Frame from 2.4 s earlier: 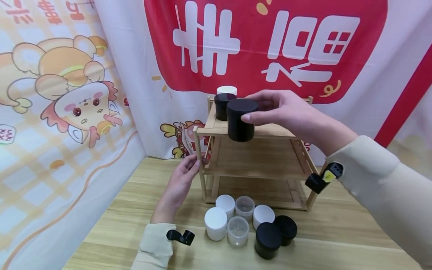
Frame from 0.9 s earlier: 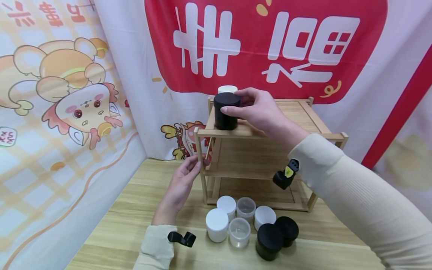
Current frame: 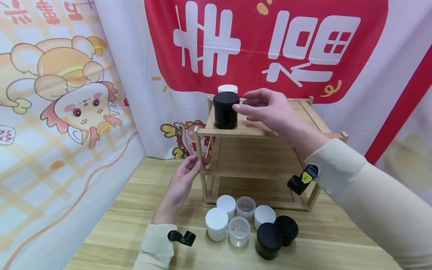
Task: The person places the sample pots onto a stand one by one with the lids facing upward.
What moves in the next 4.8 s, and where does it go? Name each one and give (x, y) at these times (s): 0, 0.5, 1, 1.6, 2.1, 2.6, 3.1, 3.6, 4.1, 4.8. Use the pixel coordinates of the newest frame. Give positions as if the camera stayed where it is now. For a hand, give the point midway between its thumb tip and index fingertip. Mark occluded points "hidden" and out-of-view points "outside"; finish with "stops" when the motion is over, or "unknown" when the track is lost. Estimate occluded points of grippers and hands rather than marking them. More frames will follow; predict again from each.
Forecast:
right hand: (237, 102) (250, 106) (260, 112) (272, 119) (284, 134) (285, 161) (289, 175) (290, 186) (287, 193) (287, 198)

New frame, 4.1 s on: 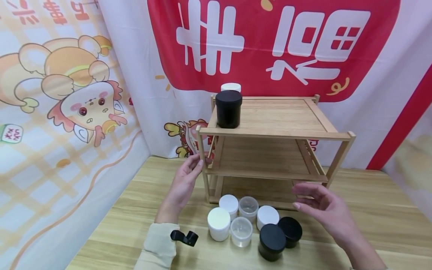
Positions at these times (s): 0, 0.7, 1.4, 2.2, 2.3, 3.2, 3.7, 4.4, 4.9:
right hand: (292, 194) (291, 200) (289, 205) (284, 213) (284, 214) (284, 222) (286, 225) stops

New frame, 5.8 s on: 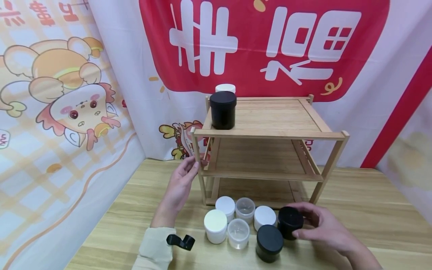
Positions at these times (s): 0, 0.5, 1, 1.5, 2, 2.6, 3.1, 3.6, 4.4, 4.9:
small black lidded sample pot: (290, 222) (292, 217) (291, 211) (285, 204) (284, 200) (283, 198) (283, 196) (280, 182) (276, 144) (274, 121)
right hand: (286, 220) (288, 214) (287, 207) (282, 198) (282, 194) (281, 192) (281, 190) (278, 176) (276, 137) (274, 112)

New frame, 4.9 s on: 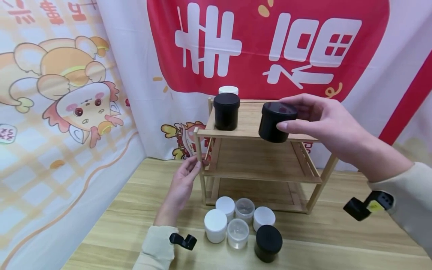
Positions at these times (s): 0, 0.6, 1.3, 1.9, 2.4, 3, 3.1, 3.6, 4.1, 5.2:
small black lidded sample pot: (277, 122) (275, 106) (266, 110) (256, 111) (253, 107) (252, 106) stops
right hand: (277, 114) (274, 99) (262, 103) (254, 104) (249, 103) (249, 102) (249, 102) (250, 100) (250, 100) (279, 108)

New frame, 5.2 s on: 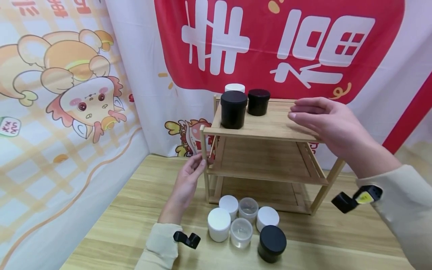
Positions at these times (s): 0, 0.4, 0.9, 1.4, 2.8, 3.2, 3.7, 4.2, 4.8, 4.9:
right hand: (288, 107) (314, 117) (314, 152) (309, 175) (282, 211) (279, 222) (278, 226) (276, 230) (273, 238) (273, 238)

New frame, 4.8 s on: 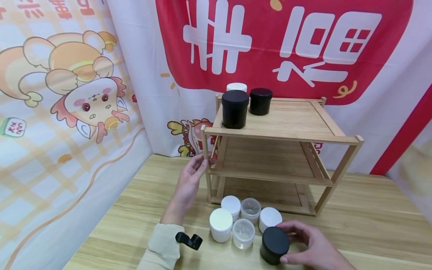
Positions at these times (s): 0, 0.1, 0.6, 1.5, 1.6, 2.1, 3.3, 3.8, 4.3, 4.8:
large black lidded sample pot: (275, 245) (275, 245) (274, 246) (278, 240) (280, 237) (286, 227) (285, 224) (288, 212) (292, 201) (295, 194)
right hand: (275, 239) (275, 240) (273, 241) (280, 234) (281, 232) (287, 223) (287, 218) (291, 207) (295, 197) (299, 189)

